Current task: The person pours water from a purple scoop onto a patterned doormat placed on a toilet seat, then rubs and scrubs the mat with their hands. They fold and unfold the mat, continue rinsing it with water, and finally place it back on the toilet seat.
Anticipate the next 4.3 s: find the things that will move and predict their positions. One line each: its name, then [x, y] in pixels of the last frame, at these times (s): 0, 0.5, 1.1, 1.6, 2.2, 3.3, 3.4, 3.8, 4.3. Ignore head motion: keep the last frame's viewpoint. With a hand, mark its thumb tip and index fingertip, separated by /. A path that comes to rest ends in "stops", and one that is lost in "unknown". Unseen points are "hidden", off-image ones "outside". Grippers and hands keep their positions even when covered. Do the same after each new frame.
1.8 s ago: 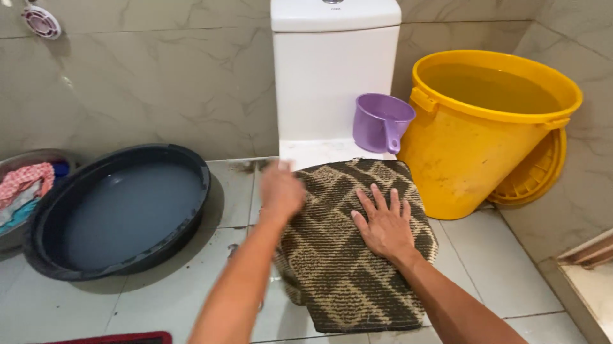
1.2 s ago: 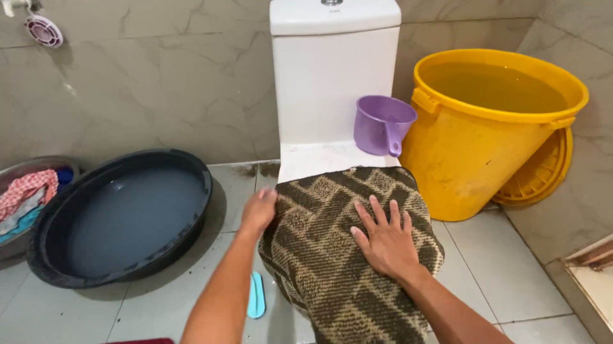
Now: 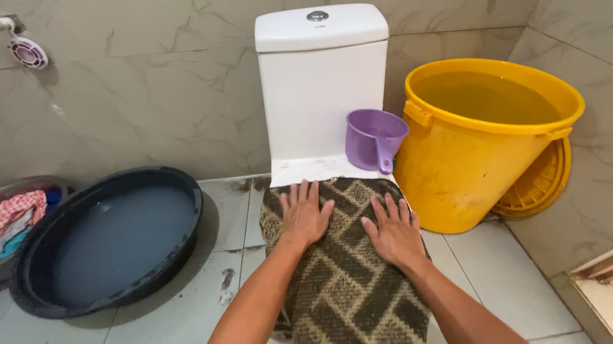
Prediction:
brown patterned doormat: [347, 260] [343, 247] [348, 266] [348, 266] [348, 266] [346, 264] [345, 261] [347, 265] [352, 261]
purple plastic scoop: [374, 140] [374, 140] [374, 140] [376, 145] [401, 163] [439, 165] [435, 166] [415, 170] [393, 174]
white soap piece: hidden hidden [362, 208] [362, 220] [359, 220] [334, 245] stops
left hand: [331, 202]/[312, 181] [338, 170]/[327, 166] [359, 207]/[353, 200] [364, 211]/[358, 203] [372, 224]/[350, 208] [379, 207]/[362, 182] [361, 200]/[342, 179] [377, 195]/[369, 181] [349, 205]/[335, 185]
right hand: [365, 222]/[376, 199] [371, 222]/[382, 201] [399, 201]/[398, 193] [378, 143]/[377, 154] [418, 195]/[422, 197] [450, 196]/[448, 202] [451, 195]/[448, 203] [436, 204]/[433, 210] [409, 209]/[415, 207]

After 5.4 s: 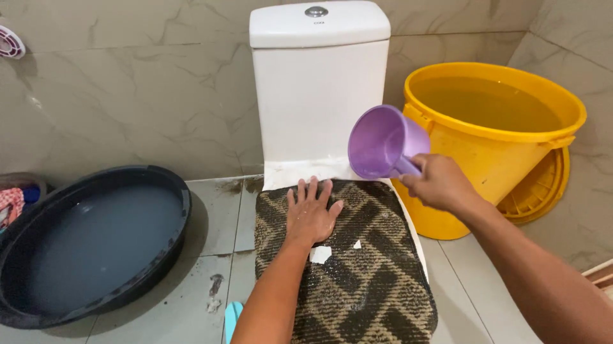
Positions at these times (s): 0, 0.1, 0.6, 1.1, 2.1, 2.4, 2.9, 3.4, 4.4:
brown patterned doormat: [343, 263] [343, 263] [343, 263] [343, 263] [352, 262] [354, 274] [346, 277] [339, 277] [337, 277]
purple plastic scoop: [386, 143] [386, 144] [396, 141] [363, 140] [337, 141] stops
left hand: [342, 201]/[328, 181] [339, 201]/[331, 182] [349, 205]/[327, 179] [353, 212]/[339, 185] [335, 209]/[338, 187] [325, 215]/[316, 197] [307, 235]/[306, 216] [295, 234]/[296, 219] [331, 249]/[315, 219]
right hand: [402, 177]/[404, 175] [404, 182]/[408, 175] [421, 171]/[415, 168] [385, 153]/[387, 161] [379, 162]/[392, 131] [316, 292]/[306, 255] [336, 243]/[361, 215] [321, 262]/[324, 254] [341, 242]/[362, 217]

